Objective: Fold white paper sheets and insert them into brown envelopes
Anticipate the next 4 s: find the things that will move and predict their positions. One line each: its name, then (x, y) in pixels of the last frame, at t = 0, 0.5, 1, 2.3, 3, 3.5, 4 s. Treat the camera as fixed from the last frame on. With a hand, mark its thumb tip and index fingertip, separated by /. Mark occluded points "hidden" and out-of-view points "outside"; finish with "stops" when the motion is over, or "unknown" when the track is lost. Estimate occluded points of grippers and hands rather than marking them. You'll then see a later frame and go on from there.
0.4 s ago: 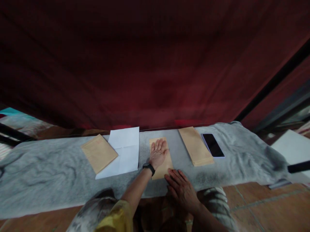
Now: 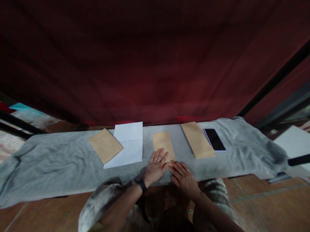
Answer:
left hand: (168, 165)/(168, 153) (168, 166)/(168, 155) (168, 166)/(168, 154) (168, 166)/(168, 155) (168, 166)/(168, 155) (168, 154)/(167, 145) (169, 155)/(166, 145)
right hand: (173, 177)/(168, 168) (176, 172)/(168, 165) (172, 160)/(167, 155) (164, 141)/(163, 135) (175, 170)/(171, 160) (175, 173)/(170, 163) (174, 172)/(170, 162)

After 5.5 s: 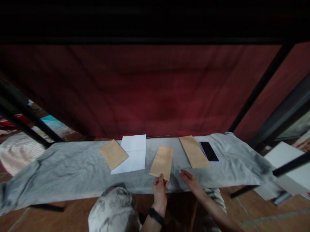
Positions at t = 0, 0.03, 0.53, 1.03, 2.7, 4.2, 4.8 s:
brown envelope: (162, 162) (163, 162) (169, 162) (169, 160) (185, 149) (194, 150) (194, 151)
left hand: (164, 173)/(163, 179) (165, 174)/(164, 180) (176, 178)/(178, 182) (173, 183)/(174, 171) (171, 168)/(171, 167) (162, 168)/(164, 166) (141, 166)/(143, 164)
right hand: (183, 174)/(179, 171) (182, 174)/(178, 172) (182, 172)/(178, 169) (181, 179)/(176, 170) (191, 165)/(189, 170) (194, 161)/(193, 167) (180, 173)/(177, 170)

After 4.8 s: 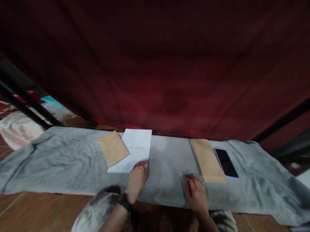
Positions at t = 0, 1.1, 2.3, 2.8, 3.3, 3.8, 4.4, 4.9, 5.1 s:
white paper sheet: (134, 150) (162, 157) (172, 159) stops
left hand: (142, 168)/(144, 165) (165, 185)/(170, 178) (162, 182)/(170, 175) (167, 187)/(173, 178) (173, 190)/(175, 177) (173, 179)/(176, 169) (175, 163)/(175, 154) (176, 151)/(175, 143) unknown
right hand: (188, 184)/(185, 179) (184, 184)/(180, 175) (188, 191)/(180, 180) (185, 190)/(179, 175) (179, 192)/(177, 178) stops

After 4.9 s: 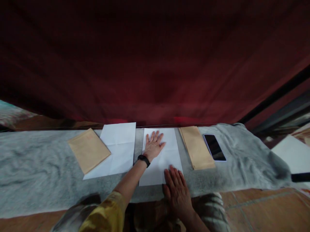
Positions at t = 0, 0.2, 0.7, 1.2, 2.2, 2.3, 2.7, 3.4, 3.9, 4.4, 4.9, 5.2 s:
right hand: (167, 186)/(166, 172) (167, 186)/(167, 172) (166, 186)/(166, 172) (167, 186)/(166, 173) (167, 185)/(166, 172) (167, 186)/(166, 172) (167, 186)/(164, 173) (166, 178)/(166, 165) (168, 179)/(167, 166) (169, 175)/(168, 164) (169, 173)/(167, 163) (167, 170)/(166, 159)

